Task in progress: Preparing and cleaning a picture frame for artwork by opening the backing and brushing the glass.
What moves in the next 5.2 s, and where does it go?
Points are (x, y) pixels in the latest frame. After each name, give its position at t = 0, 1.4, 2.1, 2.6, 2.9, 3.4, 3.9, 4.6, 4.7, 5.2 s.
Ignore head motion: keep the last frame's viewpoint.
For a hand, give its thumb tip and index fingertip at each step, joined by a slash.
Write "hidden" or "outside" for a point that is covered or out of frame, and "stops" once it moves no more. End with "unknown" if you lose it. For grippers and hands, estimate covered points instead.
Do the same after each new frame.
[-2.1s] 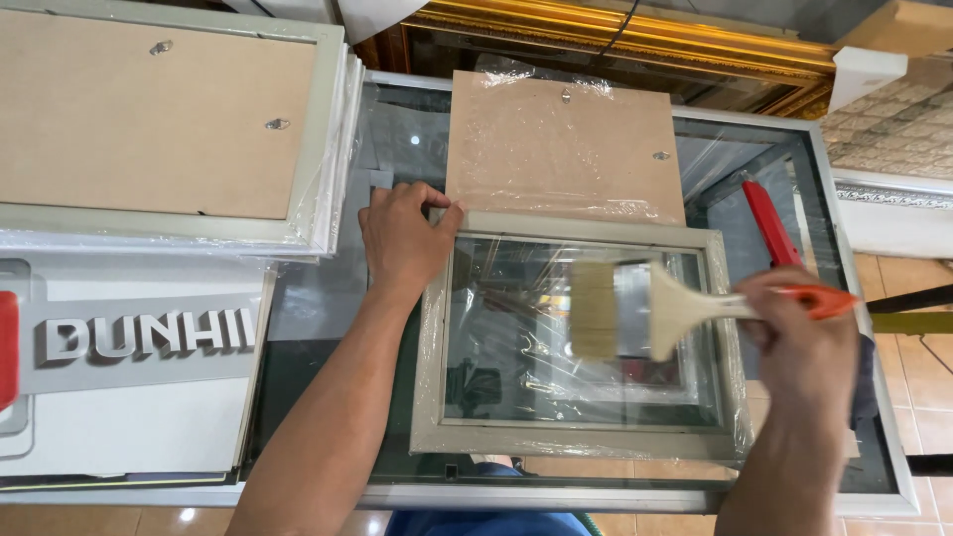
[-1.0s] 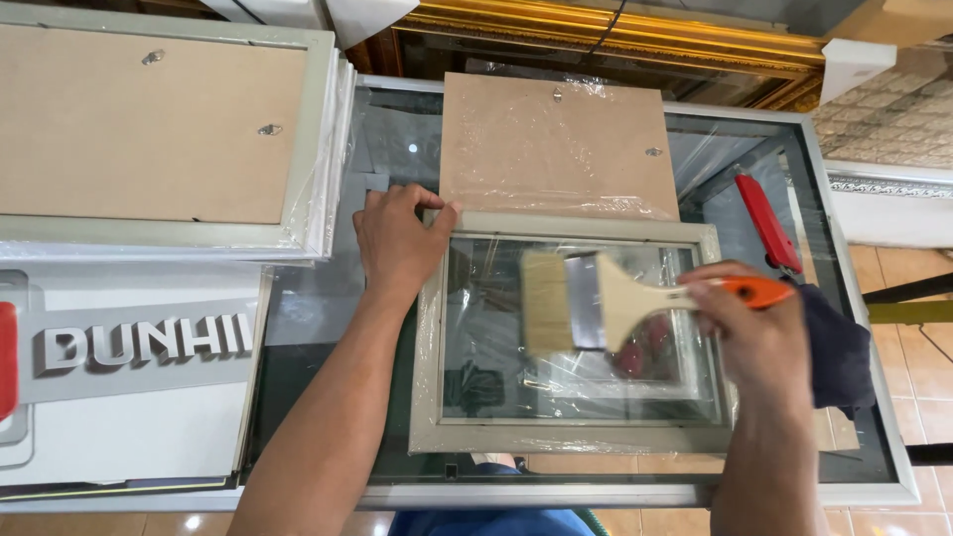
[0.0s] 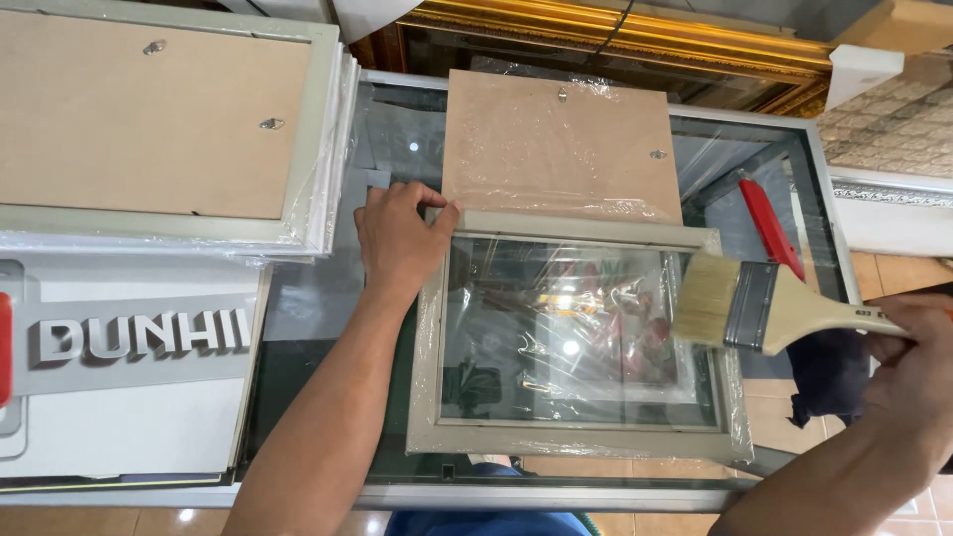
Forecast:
wide paintbrush with orange-tipped handle: (795, 310) (757, 335) (556, 335) (525, 190) (525, 468) (534, 294) (582, 384) (638, 336) (648, 242) (710, 413)
right hand: (899, 310)/(895, 299) (860, 316)/(850, 311) (614, 312)/(601, 307) (562, 224)/(551, 215) (561, 501)/(585, 493) (548, 310)/(536, 289) (586, 390)/(570, 381) (653, 340)/(627, 325) (656, 252)/(640, 234) (739, 422)/(695, 389)

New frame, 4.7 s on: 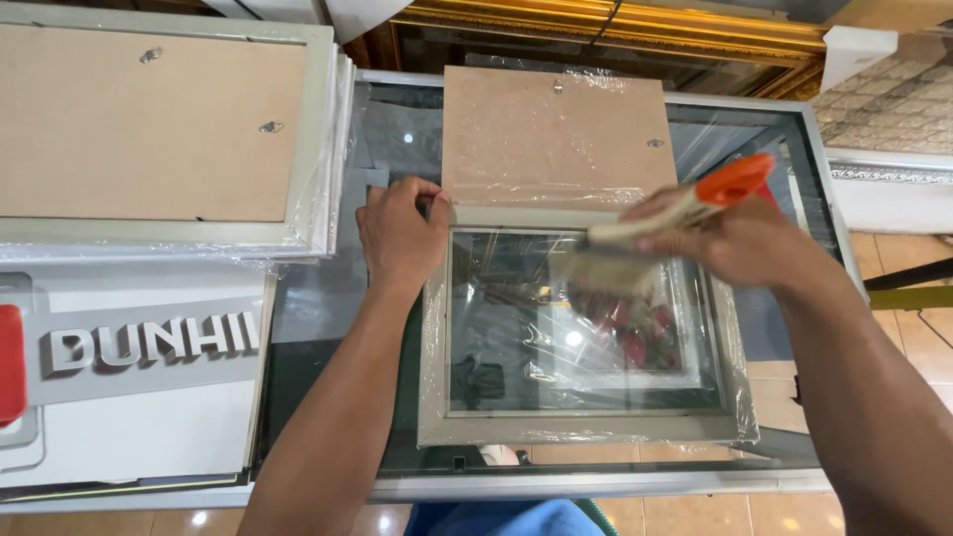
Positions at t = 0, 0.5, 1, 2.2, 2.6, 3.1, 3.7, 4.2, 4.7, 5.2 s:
wide paintbrush with orange-tipped handle: (643, 234) (709, 400) (765, 452) (573, 280) (743, 288) (758, 292) (603, 349) (626, 343) (831, 323) (580, 323)
right hand: (652, 244)/(635, 227) (737, 408)/(694, 377) (794, 472)/(756, 426) (624, 295)/(617, 263) (814, 271)/(807, 266) (828, 292)/(812, 273) (664, 357)/(638, 337) (683, 344)/(662, 326) (887, 309)/(863, 301) (638, 322)/(625, 297)

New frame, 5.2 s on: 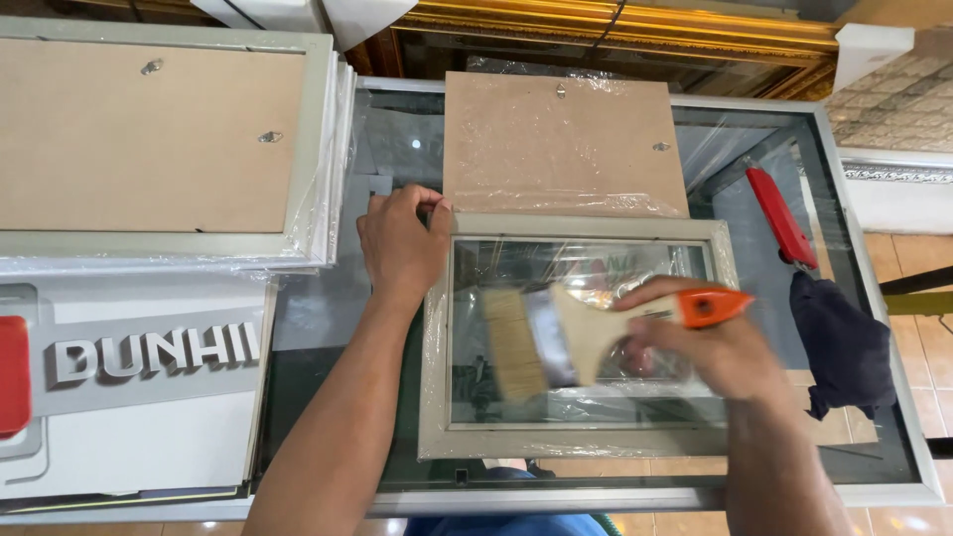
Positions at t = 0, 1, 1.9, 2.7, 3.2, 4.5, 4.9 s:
wide paintbrush with orange-tipped handle: (587, 329) (796, 282) (756, 280) (742, 290) (717, 296) (564, 347) (786, 302)
right hand: (645, 328)/(631, 303) (868, 276)/(856, 263) (826, 270)/(818, 265) (809, 280)/(803, 268) (784, 292)/(770, 273) (615, 343)/(601, 324) (855, 288)/(836, 278)

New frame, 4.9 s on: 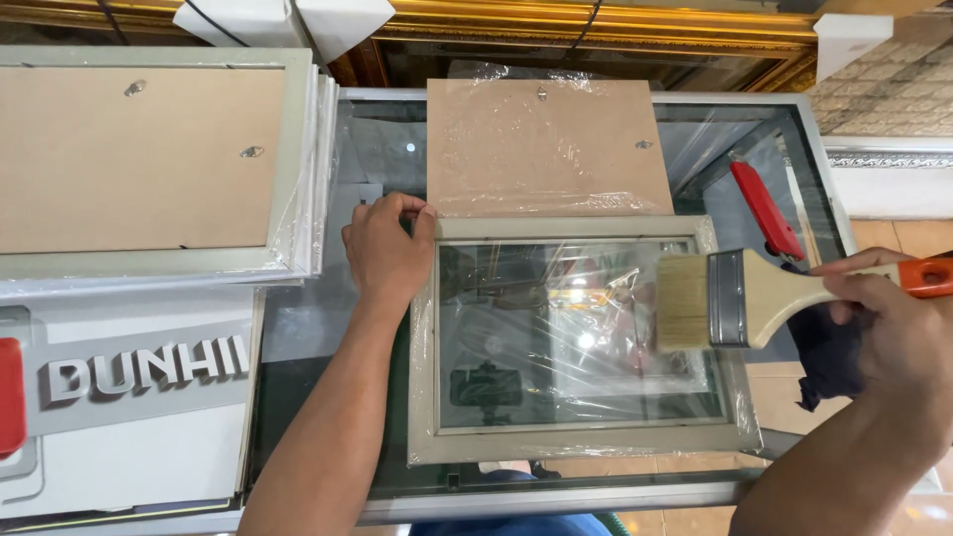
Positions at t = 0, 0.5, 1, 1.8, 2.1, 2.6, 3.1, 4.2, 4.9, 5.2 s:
wide paintbrush with orange-tipped handle: (771, 296) (557, 345) (664, 319) (614, 327) (624, 329) (554, 317) (764, 275) (544, 342) (577, 338) (640, 348)
right hand: (839, 280)/(819, 271) (610, 350)/(598, 332) (717, 311)/(709, 300) (667, 329)/(654, 310) (680, 323)/(665, 305) (603, 320)/(593, 297) (835, 264)/(828, 257) (598, 346)/(586, 320) (633, 337)/(618, 320) (692, 338)/(672, 328)

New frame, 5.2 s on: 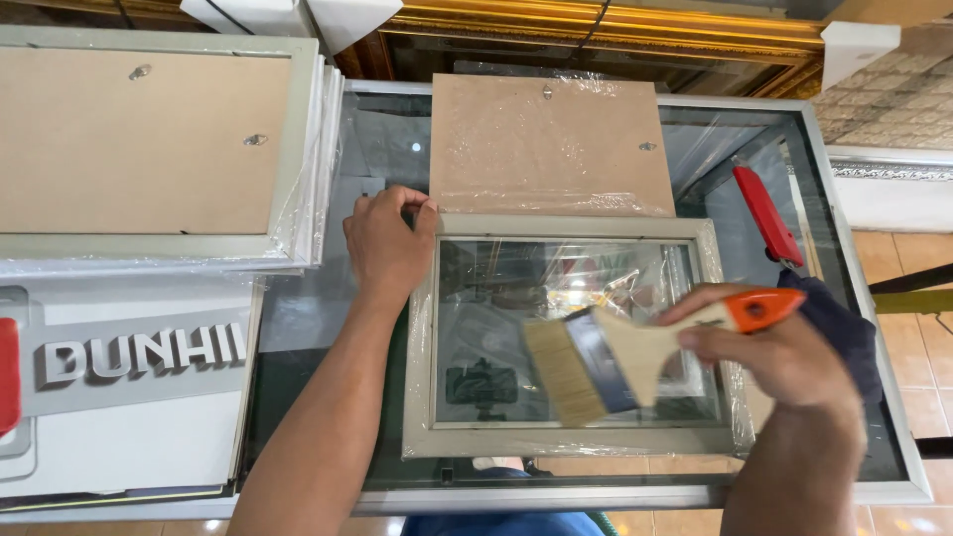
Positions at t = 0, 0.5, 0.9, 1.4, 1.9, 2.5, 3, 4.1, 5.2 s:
wide paintbrush with orange-tipped handle: (640, 350) (591, 355) (744, 339) (581, 353) (791, 306) (718, 290) (541, 323) (756, 285) (629, 383)
right hand: (693, 342)/(673, 331) (645, 349)/(627, 330) (810, 329)/(784, 316) (634, 348)/(619, 331) (862, 295)/(845, 285) (782, 293)/(771, 271) (591, 334)/(576, 308) (829, 279)/(815, 267) (655, 383)/(619, 363)

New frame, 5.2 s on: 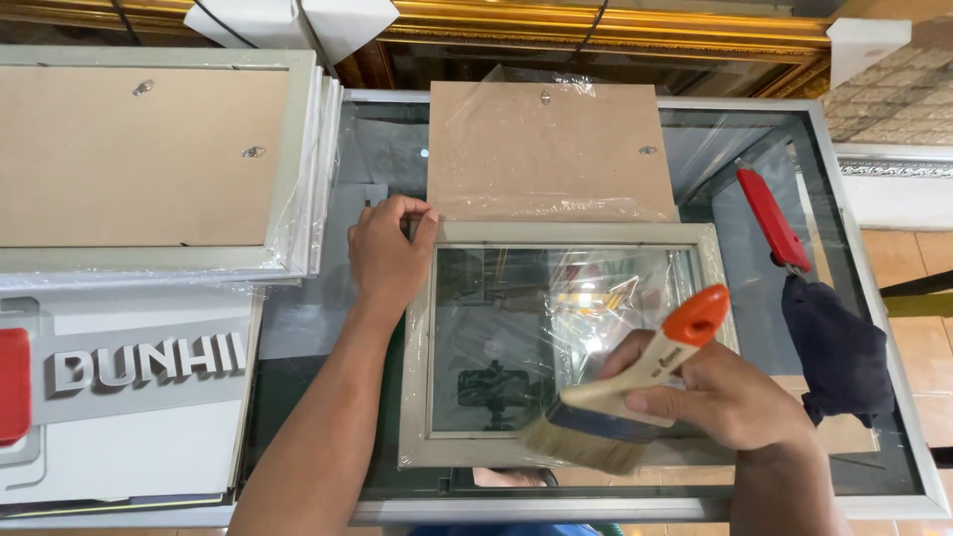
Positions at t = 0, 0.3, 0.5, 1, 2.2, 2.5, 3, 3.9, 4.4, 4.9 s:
wide paintbrush with orange-tipped handle: (625, 393) (700, 264) (583, 397) (607, 309) (647, 304) (595, 374) (588, 361) (540, 348) (521, 309) (508, 222)
left hand: (432, 222)/(428, 219) (435, 222)/(432, 221) (435, 221)/(431, 221) (437, 222)/(435, 223) (437, 225)/(433, 225) (437, 225)/(434, 223) (436, 214)/(429, 214) (530, 365)/(528, 354) (512, 320)/(535, 294) (515, 240)/(524, 218)
right hand: (652, 394)/(616, 373) (682, 288)/(685, 255) (601, 430)/(565, 393) (613, 355)/(588, 306) (638, 337)/(635, 305) (611, 394)/(589, 371) (591, 402)/(581, 381) (646, 257)/(651, 228) (662, 249)/(656, 233) (661, 250)/(659, 234)

